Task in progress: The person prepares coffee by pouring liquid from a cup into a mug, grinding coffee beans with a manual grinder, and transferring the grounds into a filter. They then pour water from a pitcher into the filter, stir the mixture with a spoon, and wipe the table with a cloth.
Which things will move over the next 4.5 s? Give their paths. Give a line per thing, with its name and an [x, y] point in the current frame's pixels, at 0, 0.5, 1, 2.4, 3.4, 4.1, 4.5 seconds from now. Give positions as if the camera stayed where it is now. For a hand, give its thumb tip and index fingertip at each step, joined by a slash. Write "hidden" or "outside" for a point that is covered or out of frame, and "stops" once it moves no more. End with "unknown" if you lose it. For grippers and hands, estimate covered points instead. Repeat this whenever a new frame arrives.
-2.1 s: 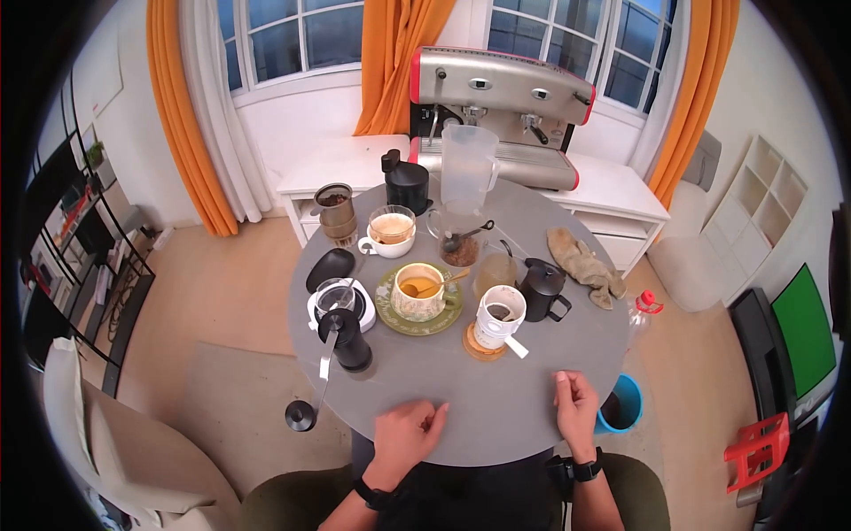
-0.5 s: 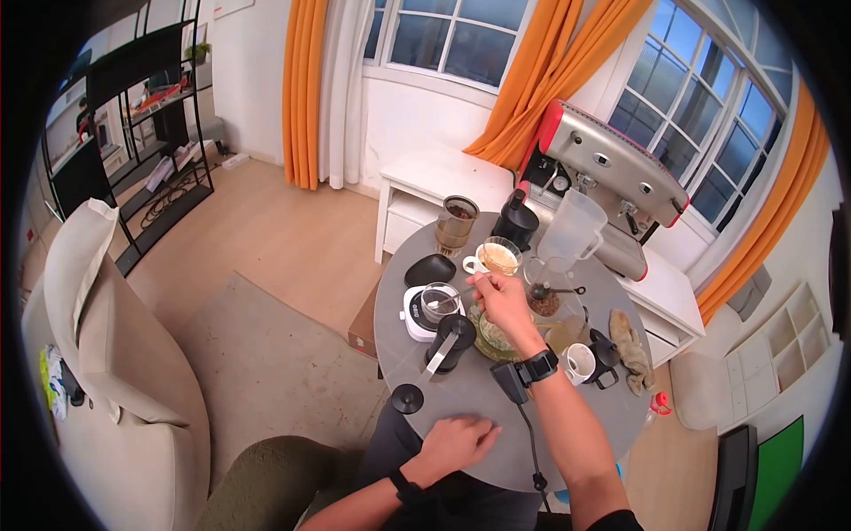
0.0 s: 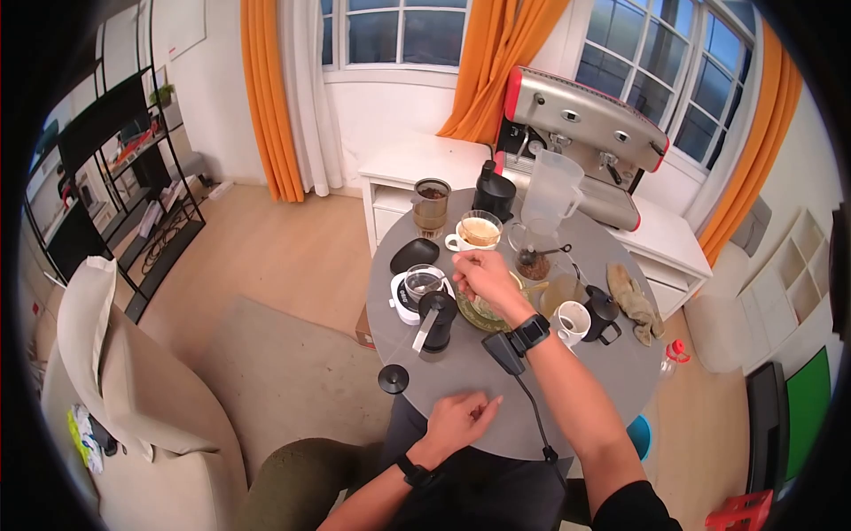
black manual coffee grinder with crank: [436, 317] [436, 317] [434, 316] [456, 321] [468, 334] [457, 332] [451, 328]
translucent grinder catch cup: [433, 348] [433, 348] hidden [456, 364] [462, 371] [457, 376] [455, 370]
slim metal spoon: [441, 280] [450, 276] [483, 283] hidden hidden [466, 273] [466, 273]
left hand: [499, 400]/[479, 413] [451, 381]/[433, 381] [458, 333]/[423, 304] [477, 337]/[473, 311] [490, 351]/[487, 336] [481, 355]/[480, 344] [478, 350]/[474, 334]
right hand: [454, 258]/[451, 261] [458, 263]/[458, 265] [482, 292]/[483, 281] [447, 390]/[442, 362] [446, 385]/[455, 332] [461, 399]/[442, 346] [455, 387]/[445, 344]

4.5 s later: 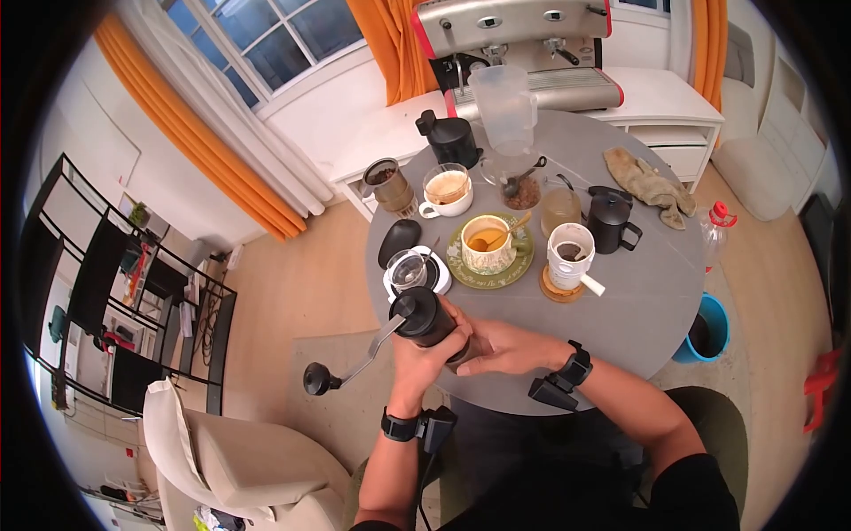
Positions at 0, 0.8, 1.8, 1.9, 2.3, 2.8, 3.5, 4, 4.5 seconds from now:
black manual coffee grinder with crank: [425, 320] [394, 330] [395, 334] [394, 333] [395, 333] [396, 334] [383, 350] stops
translucent grinder catch cup: [459, 352] [475, 312] [484, 312] [484, 316] [486, 317] [492, 308] [396, 219] [398, 243] [398, 246]
left hand: [465, 329]/[452, 315] [428, 331]/[412, 319] [430, 334]/[415, 327] [429, 335]/[414, 328] [431, 335]/[414, 328] [433, 338]/[418, 331] [417, 353]/[404, 351] stops
right hand: [458, 374]/[438, 330] [473, 339]/[463, 289] [486, 339]/[470, 292] [485, 341]/[470, 292] [489, 343]/[473, 296] [493, 335]/[478, 286] [414, 234]/[383, 205] [422, 249]/[393, 239] [418, 255]/[401, 243]

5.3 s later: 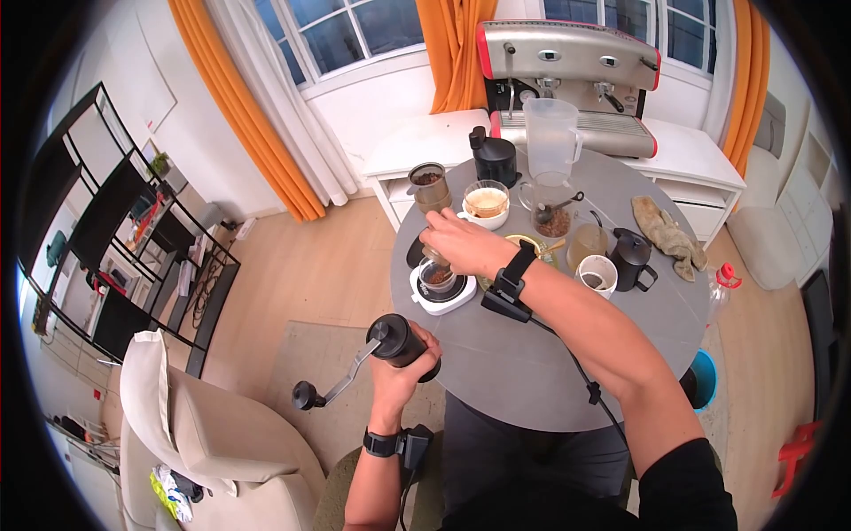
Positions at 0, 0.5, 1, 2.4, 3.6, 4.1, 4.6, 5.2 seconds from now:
black manual coffee grinder with crank: [399, 344] [400, 344] [400, 344] [460, 300] [494, 309] [500, 324] [480, 353] [461, 325]
translucent grinder catch cup: [436, 248] [438, 244] [437, 247] [494, 332] [509, 342] [502, 354] [500, 377] [484, 346]
left hand: [438, 350]/[426, 346] [438, 351]/[425, 346] [438, 350]/[424, 348] [485, 293]/[469, 287] [514, 305]/[499, 290] [520, 326]/[506, 305] [502, 354]/[485, 335] [484, 327]/[473, 316]
right hand: [456, 256]/[433, 242] [460, 252]/[430, 235] [461, 254]/[430, 239] [483, 356]/[484, 303] [529, 334]/[503, 319] [528, 323]/[495, 353] [521, 345]/[500, 360] [517, 377]/[497, 392]

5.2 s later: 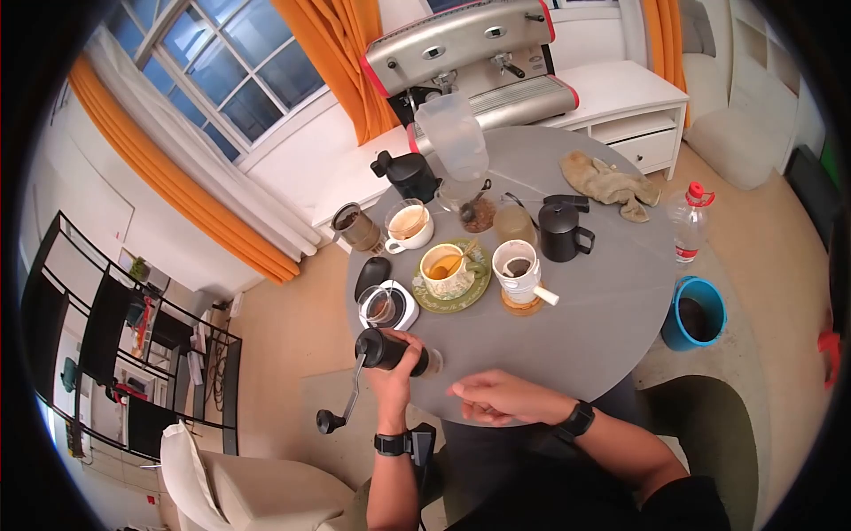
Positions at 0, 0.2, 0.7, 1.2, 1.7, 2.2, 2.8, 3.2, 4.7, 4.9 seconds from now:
black manual coffee grinder with crank: [388, 352] [390, 342] [393, 333] stops
white coffee filter dripper: [516, 263] [516, 263] [516, 263] [514, 263] [515, 264] [514, 264] [512, 244] [514, 265] stops
left hand: [417, 346]/[403, 338] [417, 335]/[406, 330] [424, 329]/[408, 323] [427, 398]/[382, 386] [474, 381]/[445, 365] [479, 374]/[450, 360] [478, 375]/[451, 362] [477, 377]/[451, 364] [393, 316]/[345, 283] [393, 313]/[343, 281]
right hand: [458, 384]/[450, 401] [507, 367]/[501, 385] [553, 295]/[566, 272] [499, 294]/[522, 237] [502, 295]/[517, 252] [501, 293]/[516, 242] [498, 277]/[509, 224] [505, 292]/[519, 235] [375, 280]/[379, 282] [376, 279]/[379, 280]

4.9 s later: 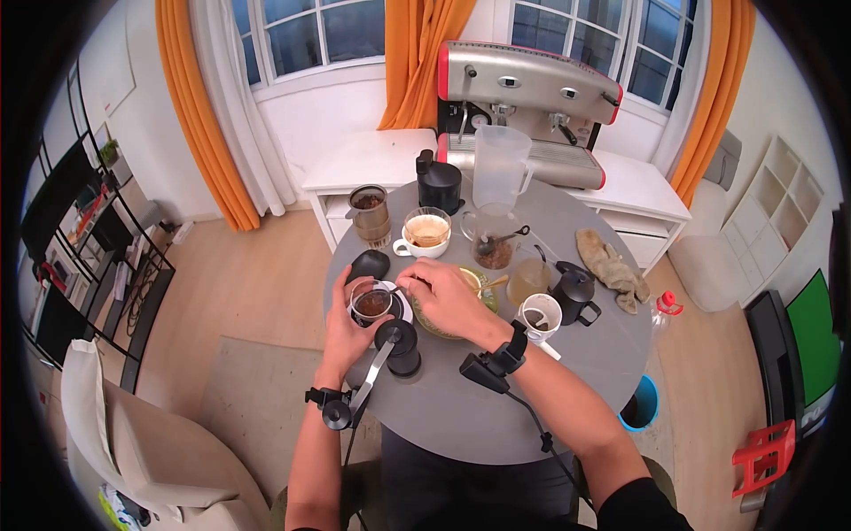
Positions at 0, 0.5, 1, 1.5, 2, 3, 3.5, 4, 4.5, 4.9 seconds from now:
slim metal spoon: [395, 289] [399, 289] [404, 288] [498, 277] [581, 306] [402, 304] stops
black gooseneck kettle: [573, 293] [573, 293] [573, 293] [573, 293] [573, 293] [573, 293] [573, 293] [582, 307] [636, 333] [637, 353]
left hand: [392, 319]/[351, 266] [397, 320]/[354, 260] [400, 322]/[357, 264] [395, 324]/[358, 269] [390, 327]/[351, 270] [464, 456]/[451, 450] [496, 434]/[491, 436] [496, 434]/[489, 436] [574, 442]/[595, 391] [602, 424]/[629, 355]
right hand: [406, 282]/[404, 283] [413, 280]/[408, 281] [429, 272]/[420, 277] [552, 264]/[534, 266] [612, 318]/[607, 313] [433, 302]/[429, 280] [595, 306]/[600, 304] [604, 309]/[598, 332] [668, 336]/[666, 362] [667, 351]/[668, 378]

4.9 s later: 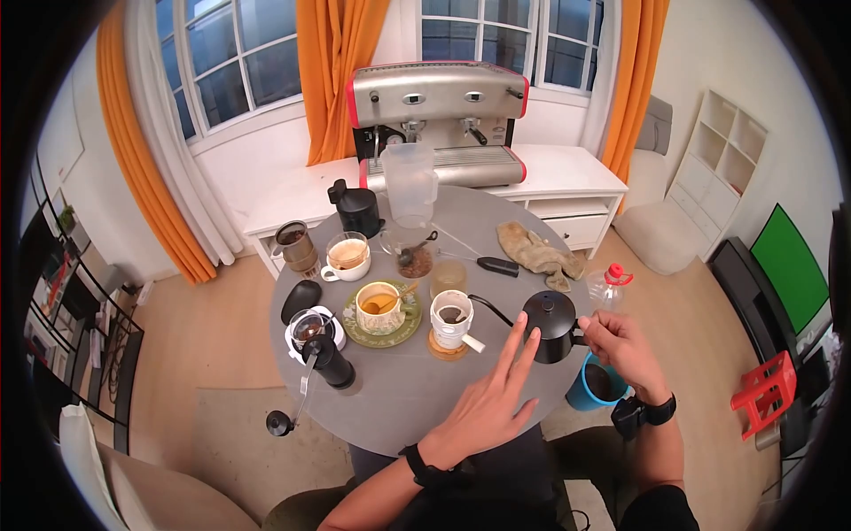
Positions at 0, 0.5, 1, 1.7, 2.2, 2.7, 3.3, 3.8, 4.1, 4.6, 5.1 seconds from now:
black gooseneck kettle: [548, 327] [540, 322] [545, 316] [543, 318] [543, 317] [548, 316] [545, 322] [546, 309] [516, 275] [490, 277] [488, 272]
left hand: [532, 401]/[535, 329] [526, 402]/[516, 332] [530, 403]/[520, 326] [529, 412]/[519, 332] [531, 414]/[518, 330] [533, 411]/[526, 327] [533, 410]/[527, 328] [474, 420]/[471, 373] [437, 418]/[433, 397] stops
right hand: [582, 318]/[592, 345] [565, 314]/[580, 334] [567, 311]/[582, 325] [564, 318]/[582, 329] [565, 317]/[580, 328] [570, 317]/[587, 330] [571, 324]/[585, 343] [582, 306]/[582, 335] [541, 274]/[540, 299] [511, 276]/[509, 296] [516, 284]/[520, 278]

